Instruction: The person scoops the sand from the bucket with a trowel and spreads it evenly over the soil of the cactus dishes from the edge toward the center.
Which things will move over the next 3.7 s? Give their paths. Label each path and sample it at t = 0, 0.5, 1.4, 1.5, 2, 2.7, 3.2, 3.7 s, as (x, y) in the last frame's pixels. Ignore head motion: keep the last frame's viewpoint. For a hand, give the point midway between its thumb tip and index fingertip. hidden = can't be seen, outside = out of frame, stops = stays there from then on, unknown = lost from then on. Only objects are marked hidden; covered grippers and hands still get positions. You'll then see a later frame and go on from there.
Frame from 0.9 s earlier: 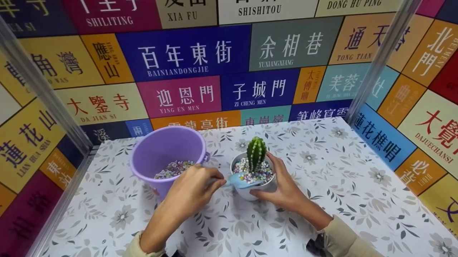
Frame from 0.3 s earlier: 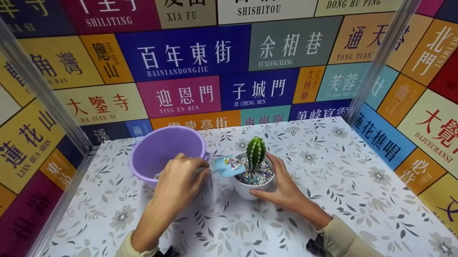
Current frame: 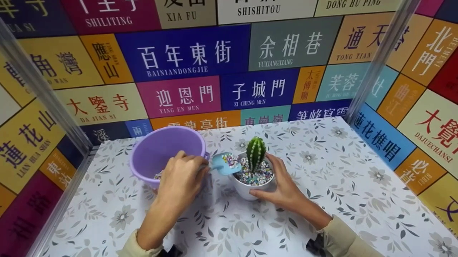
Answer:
light blue plastic trowel: (221, 164) (219, 162) (219, 157) (220, 156) (221, 157) (209, 149) (179, 148) (177, 155)
left hand: (214, 163) (211, 158) (212, 155) (212, 154) (214, 154) (197, 152) (168, 152) (167, 153)

